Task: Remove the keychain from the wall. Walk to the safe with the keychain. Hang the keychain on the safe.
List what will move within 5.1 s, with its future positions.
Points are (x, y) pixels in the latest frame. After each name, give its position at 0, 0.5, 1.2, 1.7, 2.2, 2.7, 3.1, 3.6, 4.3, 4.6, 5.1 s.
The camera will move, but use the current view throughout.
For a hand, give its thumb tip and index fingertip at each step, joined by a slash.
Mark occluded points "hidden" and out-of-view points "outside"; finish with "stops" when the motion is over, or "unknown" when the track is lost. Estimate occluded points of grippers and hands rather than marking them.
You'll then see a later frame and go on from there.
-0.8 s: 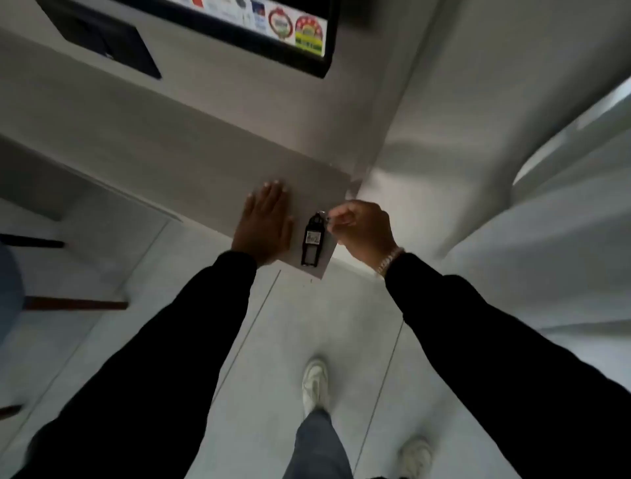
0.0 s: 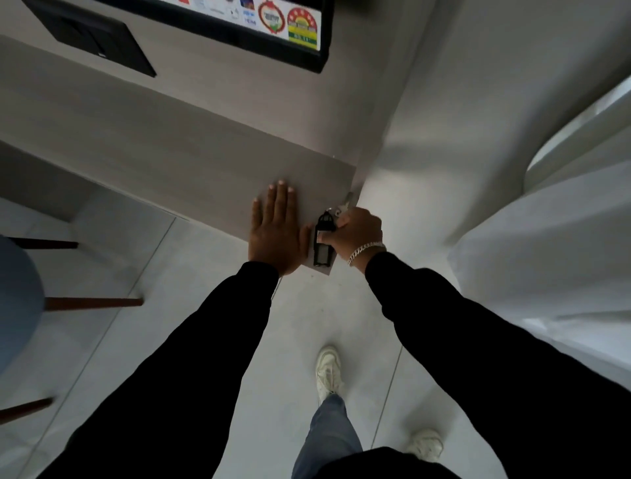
black keychain with white number tag: (324, 237) (372, 257) outside outside outside hidden hidden hidden hidden hidden hidden
left hand: (307, 222)/(286, 193) (338, 249)/(319, 212) outside outside unknown
right hand: (316, 236)/(333, 234) (377, 251)/(381, 253) outside outside unknown

